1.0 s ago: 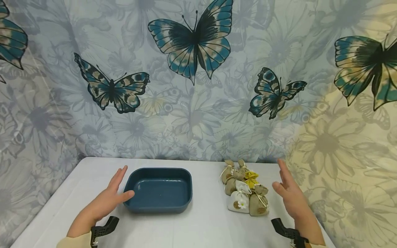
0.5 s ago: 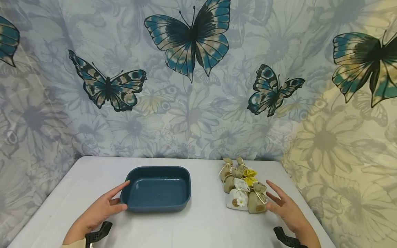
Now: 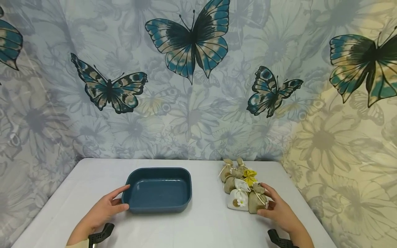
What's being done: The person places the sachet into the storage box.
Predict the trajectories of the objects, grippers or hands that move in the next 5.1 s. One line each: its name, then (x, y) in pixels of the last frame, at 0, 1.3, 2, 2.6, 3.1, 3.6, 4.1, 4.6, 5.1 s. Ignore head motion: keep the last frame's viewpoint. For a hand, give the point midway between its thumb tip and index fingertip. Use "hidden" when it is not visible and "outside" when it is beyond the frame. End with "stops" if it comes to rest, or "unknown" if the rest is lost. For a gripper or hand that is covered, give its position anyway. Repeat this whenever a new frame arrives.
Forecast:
tan burlap sachet with white flower: (257, 200) (257, 200) (257, 202) (263, 199) (266, 197) (265, 181) (236, 155) (189, 152) (156, 172)
right hand: (265, 196) (263, 205) (261, 204) (268, 198) (271, 197) (271, 179) (241, 153) (193, 152) (158, 173)

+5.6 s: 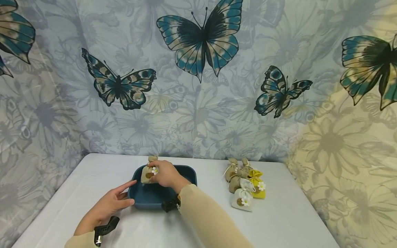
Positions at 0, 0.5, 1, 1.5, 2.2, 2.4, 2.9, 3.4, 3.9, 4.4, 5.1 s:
right hand: (153, 174) (150, 178) (151, 181) (160, 175) (185, 157) (198, 156) (239, 176) (266, 187) (262, 199) (255, 200) (251, 202)

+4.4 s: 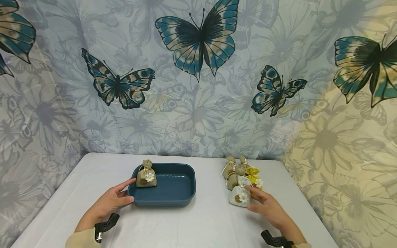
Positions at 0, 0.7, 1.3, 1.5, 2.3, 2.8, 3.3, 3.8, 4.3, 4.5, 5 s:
white sachet with white flower: (240, 194) (240, 194) (240, 195) (240, 195) (244, 196) (246, 194) (248, 190) (245, 184) (238, 175) (235, 172) (220, 165)
right hand: (252, 197) (248, 198) (247, 199) (247, 199) (252, 198) (254, 196) (255, 192) (252, 186) (248, 176) (244, 173) (228, 166)

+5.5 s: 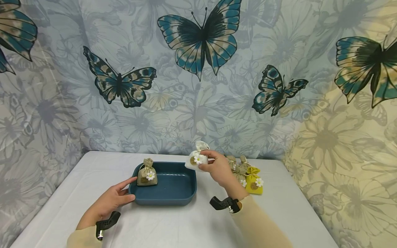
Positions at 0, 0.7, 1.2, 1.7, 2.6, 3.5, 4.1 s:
white sachet with white flower: (197, 158) (175, 166) (169, 171) (167, 174) stops
right hand: (204, 160) (181, 168) (176, 173) (175, 176) (176, 172) (214, 167) (255, 180)

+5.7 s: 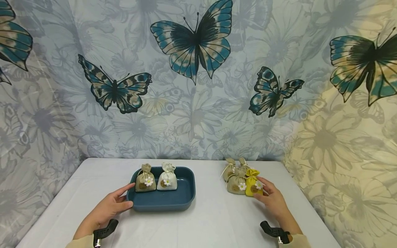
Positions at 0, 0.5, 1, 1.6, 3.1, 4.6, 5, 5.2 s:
yellow sachet with white flower: (254, 185) (254, 186) (254, 185) (255, 188) (260, 187) (236, 152) (207, 154) (195, 157)
right hand: (261, 186) (260, 187) (259, 188) (260, 189) (265, 184) (242, 152) (212, 154) (200, 157)

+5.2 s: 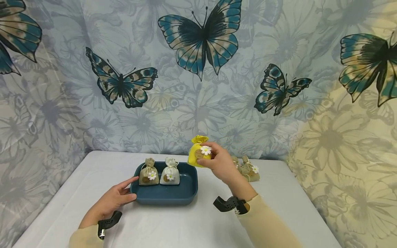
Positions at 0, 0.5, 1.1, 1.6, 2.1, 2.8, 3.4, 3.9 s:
yellow sachet with white flower: (200, 154) (183, 163) (186, 171) (184, 172) (181, 172) (181, 173) (183, 178) (184, 179)
right hand: (204, 153) (187, 163) (189, 171) (188, 172) (185, 174) (186, 174) (187, 176) (188, 180)

